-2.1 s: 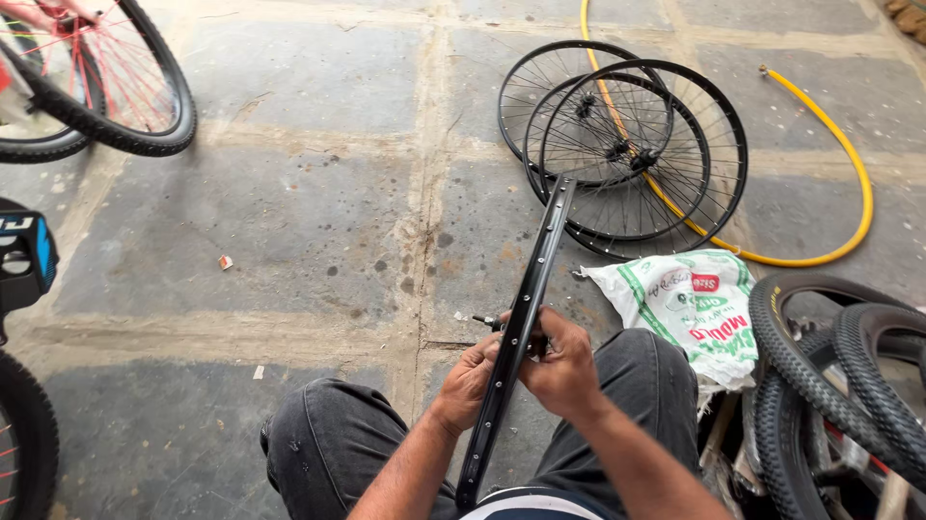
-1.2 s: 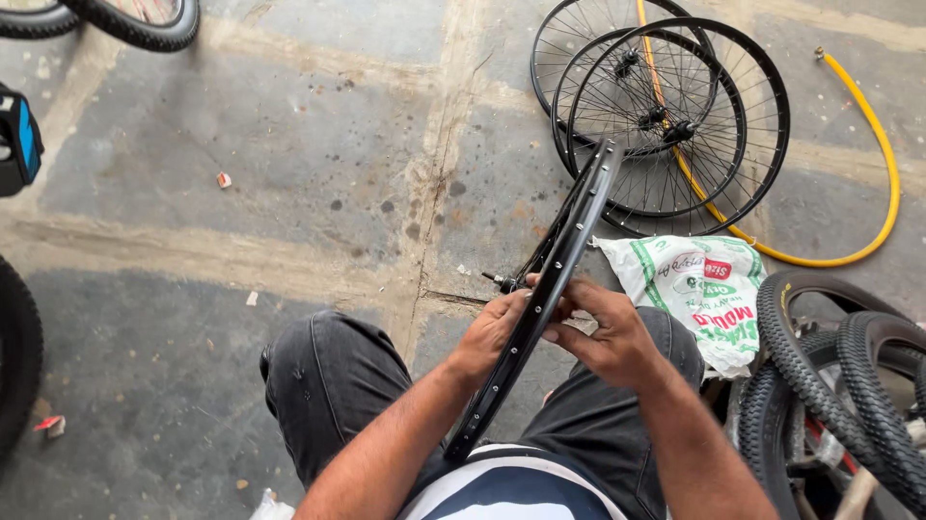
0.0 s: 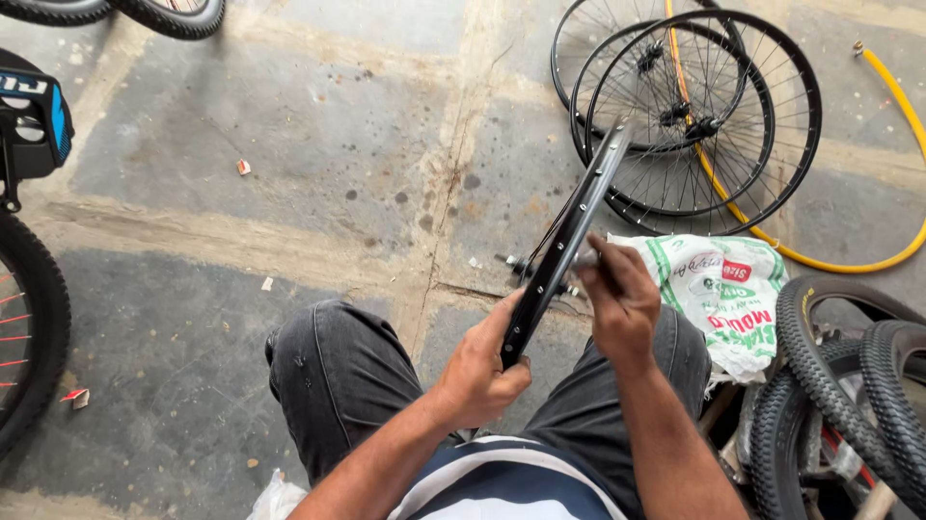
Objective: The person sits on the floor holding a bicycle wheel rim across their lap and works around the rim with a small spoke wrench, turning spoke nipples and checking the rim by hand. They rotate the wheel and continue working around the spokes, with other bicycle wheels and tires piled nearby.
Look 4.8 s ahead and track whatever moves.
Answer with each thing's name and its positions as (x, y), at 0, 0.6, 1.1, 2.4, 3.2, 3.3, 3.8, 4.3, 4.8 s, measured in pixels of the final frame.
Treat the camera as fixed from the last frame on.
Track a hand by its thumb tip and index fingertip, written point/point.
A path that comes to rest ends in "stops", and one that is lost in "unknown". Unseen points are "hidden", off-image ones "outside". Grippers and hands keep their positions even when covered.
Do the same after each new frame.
black spoked bicycle wheel: (550, 274) (534, 280) (535, 274) (552, 273) (559, 278) (555, 277) (555, 283) (535, 229) (502, 234)
small metal spoke wrench: (586, 260) (557, 282) (551, 280) (576, 294) (589, 300) (585, 297) (582, 303) (744, 318) (632, 294)
left hand: (518, 363)/(523, 291) (507, 361)/(492, 264) (513, 361)/(489, 265) (528, 367)/(498, 269) (539, 373)/(508, 272) (537, 373)/(508, 273) (539, 362)/(526, 286) (516, 200)/(534, 186) (493, 248)/(490, 183)
right hand: (581, 272)/(584, 243) (564, 273)/(538, 266) (529, 291)/(541, 269) (537, 293)/(558, 276) (542, 290)/(572, 283) (543, 298)/(571, 280) (558, 309)/(573, 296) (711, 335)/(750, 336) (617, 318)/(642, 302)

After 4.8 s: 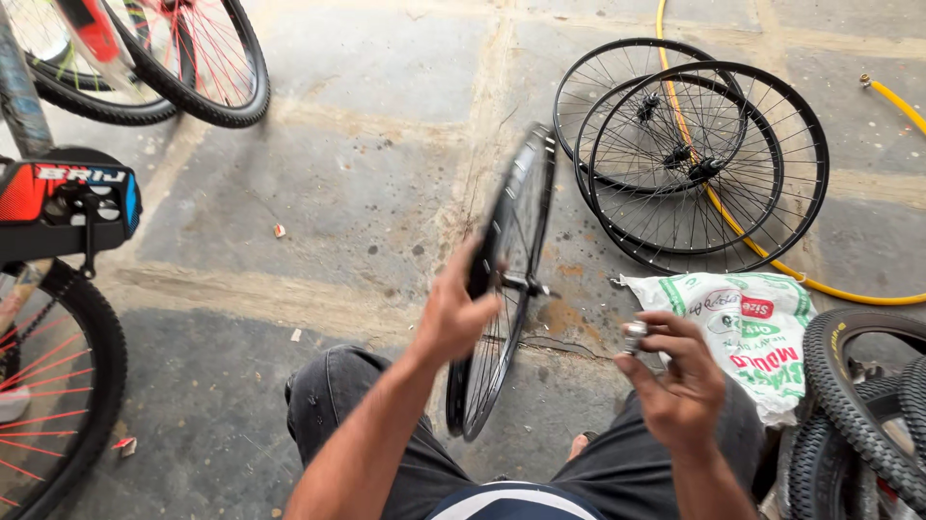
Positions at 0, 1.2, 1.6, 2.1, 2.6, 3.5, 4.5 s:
black spoked bicycle wheel: (502, 282) (524, 313) (534, 321) (548, 324) stops
small metal spoke wrench: (632, 337) (544, 321) (553, 344) (571, 344) (563, 354) hidden hidden
left hand: (494, 296)/(489, 235) (536, 390)/(492, 304) (507, 420)/(506, 320) (521, 418)/(523, 320) (520, 411)/(511, 314) (531, 415)/(509, 316) (529, 416)/(511, 315)
right hand: (619, 361)/(643, 344) (512, 301)/(541, 309) (555, 352)/(548, 321) (539, 349)/(537, 314) (560, 355)/(541, 324) (566, 330)/(538, 304) (559, 364)/(531, 312)

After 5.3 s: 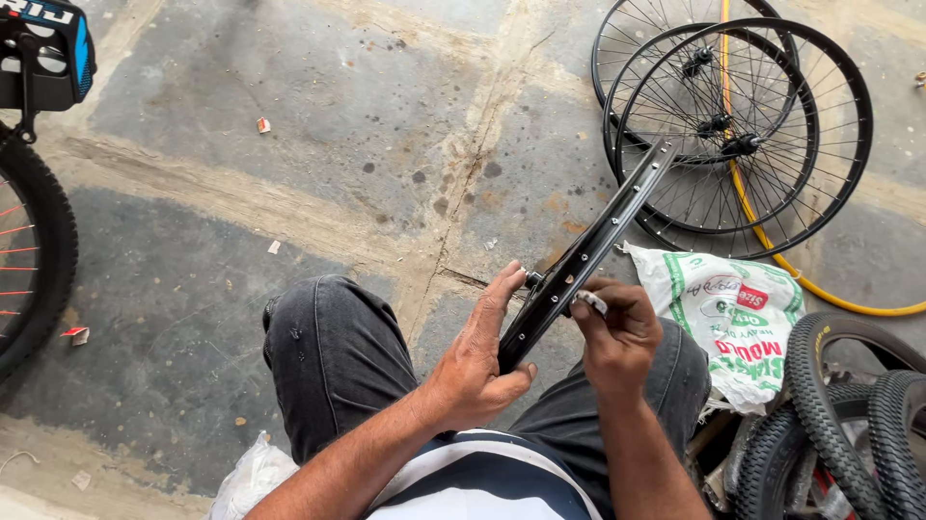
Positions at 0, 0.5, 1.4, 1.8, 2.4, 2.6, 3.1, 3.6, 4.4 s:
small metal spoke wrench: (590, 300) hidden hidden hidden (572, 331) (573, 331) (579, 325) hidden hidden
left hand: (523, 371)/(515, 271) (528, 375)/(520, 274) (524, 379)/(511, 273) (522, 376)/(506, 271) (525, 383)/(512, 279) (526, 382)/(511, 280) (521, 384)/(508, 281) (525, 379)/(507, 272) (559, 356)/(552, 256)
right hand: (573, 307)/(589, 298) (579, 294)/(557, 271) (576, 313)/(570, 288) (571, 303)/(554, 279) (540, 293)/(568, 304) (558, 343)/(582, 303) (531, 316)/(556, 285) (536, 315)/(536, 284) (561, 313)/(570, 294)

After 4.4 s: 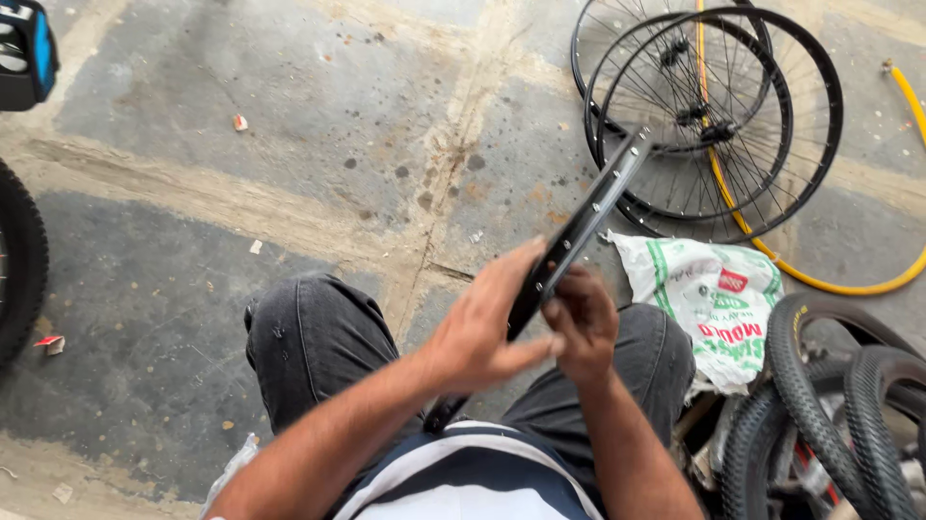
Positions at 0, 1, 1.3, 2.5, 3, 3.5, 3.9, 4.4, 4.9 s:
black spoked bicycle wheel: (540, 277) (545, 285) (563, 294) stops
small metal spoke wrench: hidden (568, 302) (591, 327) (593, 324) (596, 327) (604, 325) (599, 329) (593, 328) (601, 324)
left hand: (546, 343)/(536, 245) (513, 296)/(539, 274) (554, 282)/(586, 297) (542, 296)/(571, 291) (550, 291)/(580, 308) (546, 315)/(581, 311) (559, 296)/(578, 318) (546, 300)/(573, 298) (556, 283)/(590, 310)
right hand: (547, 301)/(556, 281) (543, 310)/(561, 264) (563, 329)/(572, 273) (554, 302)/(575, 300) (563, 329)/(567, 286) (566, 325)/(577, 295) (572, 337)/(561, 279) (553, 305)/(578, 310) (573, 334)/(566, 283)

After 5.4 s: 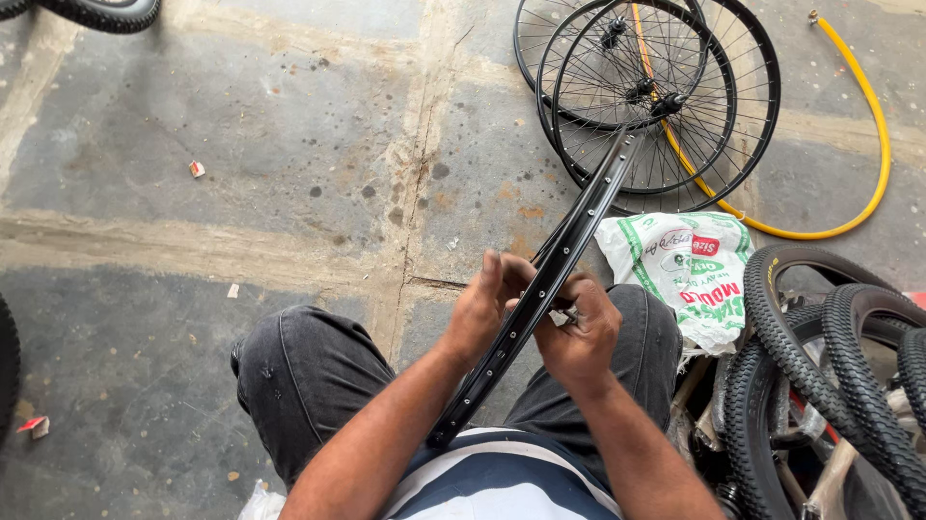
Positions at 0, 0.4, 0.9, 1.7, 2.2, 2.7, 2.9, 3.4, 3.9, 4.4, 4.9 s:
small metal spoke wrench: (561, 315) (541, 304) hidden hidden (568, 294) (553, 297) (573, 290) (573, 297) stops
left hand: (487, 257)/(537, 271) (549, 331)/(528, 271) (515, 382)/(509, 335) (515, 395)/(508, 352) (546, 360)/(507, 289) (540, 359)/(493, 290) (545, 360)/(499, 292) (545, 369)/(502, 293) stops
right hand: (519, 301)/(546, 293) (549, 308)/(541, 286) (549, 303)/(551, 292) (569, 272)/(542, 261) (532, 288)/(562, 278) (532, 295)/(526, 274) (533, 284)/(553, 269) (521, 296)/(547, 277) (531, 298)/(556, 274) (572, 311)/(556, 270) (518, 305)/(510, 279)

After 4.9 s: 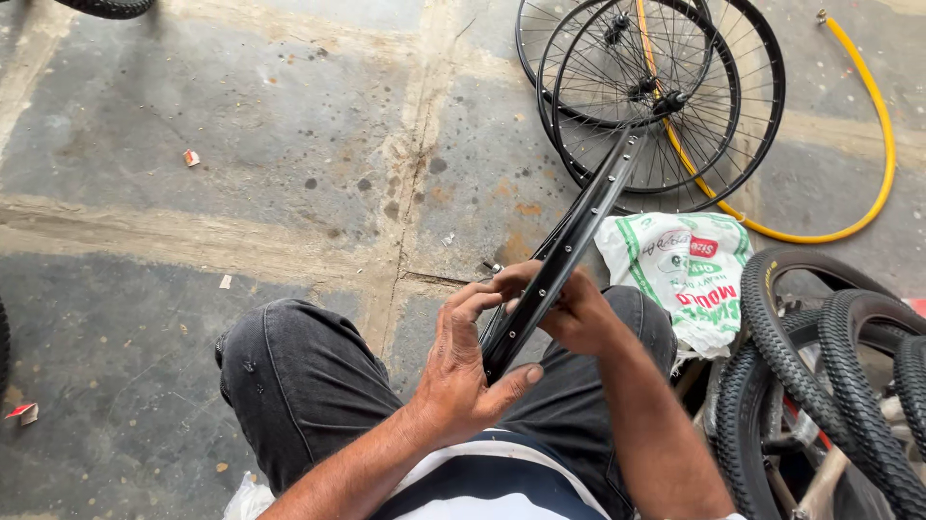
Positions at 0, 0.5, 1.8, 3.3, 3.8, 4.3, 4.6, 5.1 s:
black spoked bicycle wheel: (541, 285) (540, 282) (531, 282) (523, 278) (526, 273) (531, 273) (530, 288) (539, 291)
small metal spoke wrench: (567, 300) (570, 300) (531, 326) hidden hidden hidden (551, 313) (574, 310)
left hand: (535, 373)/(492, 292) (498, 396)/(489, 331) (495, 382)/(468, 280) (477, 381)/(475, 312) (472, 293)/(487, 278) (532, 265)/(555, 273) (513, 289)/(542, 289) (528, 293)/(551, 279)
right hand: (509, 303)/(502, 277) (540, 283)/(568, 280) (517, 348)/(501, 298) (538, 269)/(515, 249) (521, 287)/(518, 254) (532, 306)/(539, 258) (524, 298)/(541, 289) (537, 290)/(549, 282)

